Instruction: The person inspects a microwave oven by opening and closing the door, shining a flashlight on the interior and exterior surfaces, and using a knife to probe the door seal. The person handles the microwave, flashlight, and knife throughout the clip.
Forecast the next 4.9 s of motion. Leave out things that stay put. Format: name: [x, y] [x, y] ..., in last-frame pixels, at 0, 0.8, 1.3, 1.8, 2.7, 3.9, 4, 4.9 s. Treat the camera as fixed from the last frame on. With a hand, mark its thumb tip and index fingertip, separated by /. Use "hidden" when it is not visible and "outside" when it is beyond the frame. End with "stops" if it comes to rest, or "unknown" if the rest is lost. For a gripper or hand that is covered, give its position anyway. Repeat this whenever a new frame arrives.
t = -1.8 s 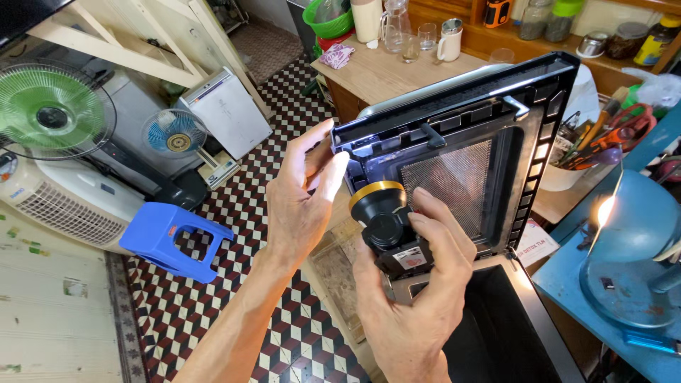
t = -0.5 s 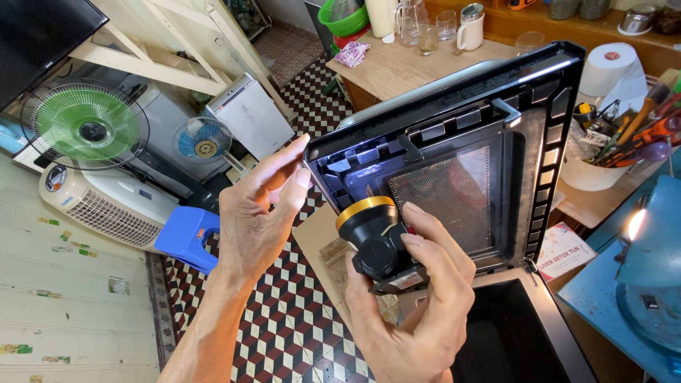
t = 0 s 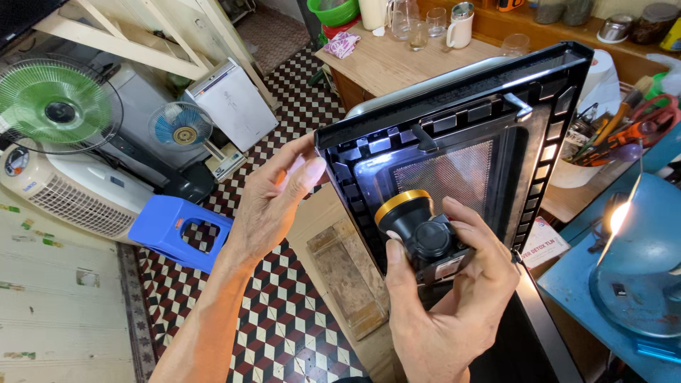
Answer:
black flashlight with gold rim: [421, 234] [428, 367] outside outside outside outside outside [370, 378]
black microwave oven door: [455, 160] [400, 239] [403, 250] [401, 246] [392, 250] [362, 235] stops
left hand: [317, 170]/[324, 140] [297, 187]/[308, 170] [344, 273]/[348, 242] [360, 300]/[364, 275] [363, 319]/[375, 296] [357, 315]/[352, 304] stops
right hand: [392, 245]/[466, 226] [399, 362]/[467, 370] outside/[418, 377] [371, 380]/[409, 374] [361, 381]/[399, 382] outside outside [349, 376]/[386, 374]

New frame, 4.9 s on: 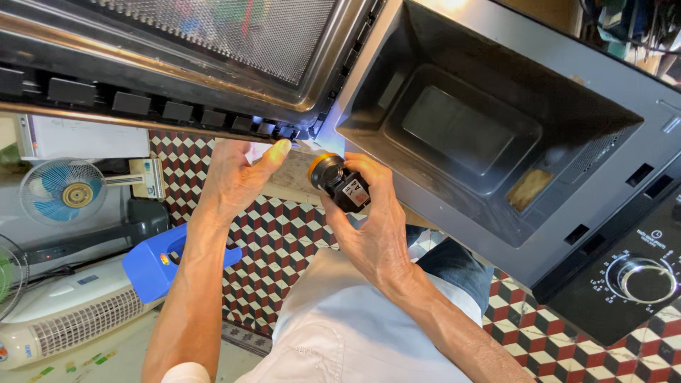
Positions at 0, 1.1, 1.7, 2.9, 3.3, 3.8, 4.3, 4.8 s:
black flashlight with gold rim: [340, 182] outside hidden outside outside outside outside outside
black microwave oven door: [202, 53] outside outside outside outside outside outside outside
left hand: [286, 146]/[280, 147] outside outside outside outside outside outside outside

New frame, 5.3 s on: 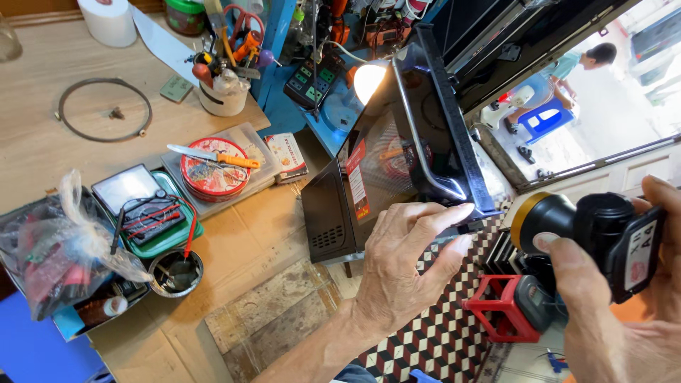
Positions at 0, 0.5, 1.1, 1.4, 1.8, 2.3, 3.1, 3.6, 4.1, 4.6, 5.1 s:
black flashlight with gold rim: [587, 236] [563, 152] outside outside [581, 6] [658, 188] [518, 190] [468, 165] [428, 148] [420, 156] [416, 186]
black microwave oven door: [404, 149] [408, 139] [382, 144] [391, 148] [404, 156] [434, 174] [403, 194] [402, 184] stops
left hand: [468, 246]/[464, 205] [469, 220]/[467, 176] [476, 147]/[461, 85] [487, 148]/[482, 88] [534, 166]/[515, 125] [551, 189]/[546, 181] [494, 213]/[486, 210] [369, 174]/[355, 163] [344, 156]/[332, 149] [345, 163]/[333, 158] [358, 229]/[345, 223]
right hand: [548, 242]/[642, 199] [531, 160]/[614, 101] outside outside [549, 24]/outside [661, 209]/[656, 202] [514, 193]/[525, 184] [466, 175]/[471, 154] [425, 159]/[429, 136] [417, 166]/[420, 143] [418, 197]/[412, 173]

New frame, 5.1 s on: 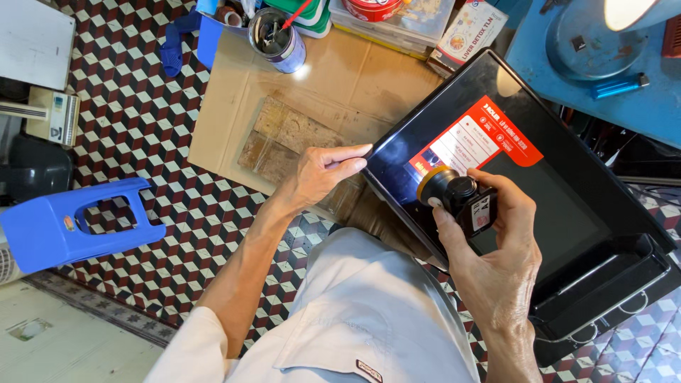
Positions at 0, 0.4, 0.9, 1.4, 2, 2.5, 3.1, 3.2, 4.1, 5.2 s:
black flashlight with gold rim: [459, 198] [554, 286] outside outside outside outside outside outside outside outside
left hand: [360, 165]/[366, 148] [375, 215]/[384, 195] [432, 304]/[448, 309] [472, 366]/[485, 367] [473, 364]/[483, 364] outside/[512, 372] [544, 356]/[618, 347] [540, 359]/[591, 339] [579, 327]/[631, 309] [603, 288]/[655, 266]
right hand: [438, 212]/[483, 176] [528, 288]/[595, 274] outside outside outside outside outside outside outside outside

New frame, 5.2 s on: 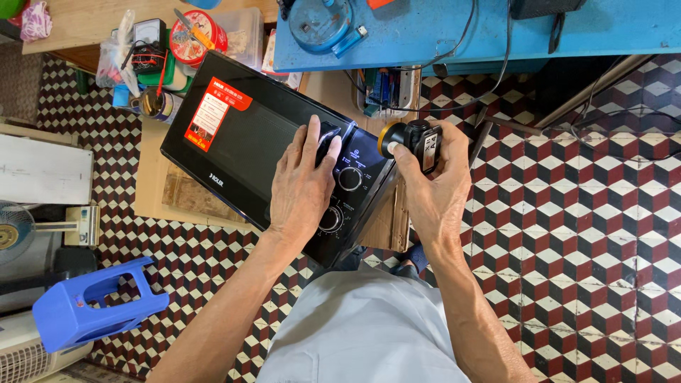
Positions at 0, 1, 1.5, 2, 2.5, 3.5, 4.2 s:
black flashlight with gold rim: [412, 143] [371, 115] [369, 110] [383, 114] [373, 107] [381, 107] outside
black microwave oven door: [253, 144] [253, 144] [253, 144] [253, 144] [253, 144] [264, 134] [209, 95]
left hand: [327, 174]/[335, 138] [281, 146]/[281, 121] [287, 117]/[280, 83] [268, 113]/[263, 95] [248, 119]/[243, 115] [295, 193]/[282, 167] [146, 121]/[106, 62]
right hand: [397, 149]/[428, 125] [358, 121]/[388, 92] [357, 119]/[388, 92] [374, 124]/[404, 98] [362, 115]/[392, 85] [373, 110]/[402, 82] outside

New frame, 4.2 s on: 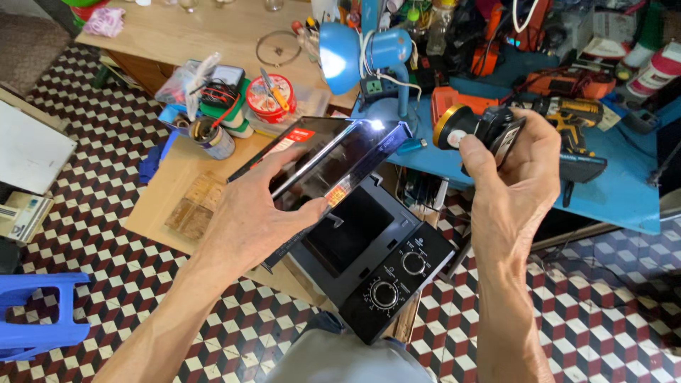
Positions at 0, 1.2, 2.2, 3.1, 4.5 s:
black flashlight with gold rim: [479, 131] [443, 103] [444, 101] [410, 8] [428, 76]
black microwave oven door: [314, 176] [301, 147] [299, 132] [258, 87] [288, 112]
left hand: [321, 207]/[297, 150] [290, 172]/[294, 149] [278, 157]/[281, 137] [215, 80]/[223, 55] [265, 130]/[237, 84]
right hand: [468, 138]/[508, 109] [421, 116]/[472, 67] [422, 114]/[471, 65] [384, 27]/outside [404, 93]/[450, 42]

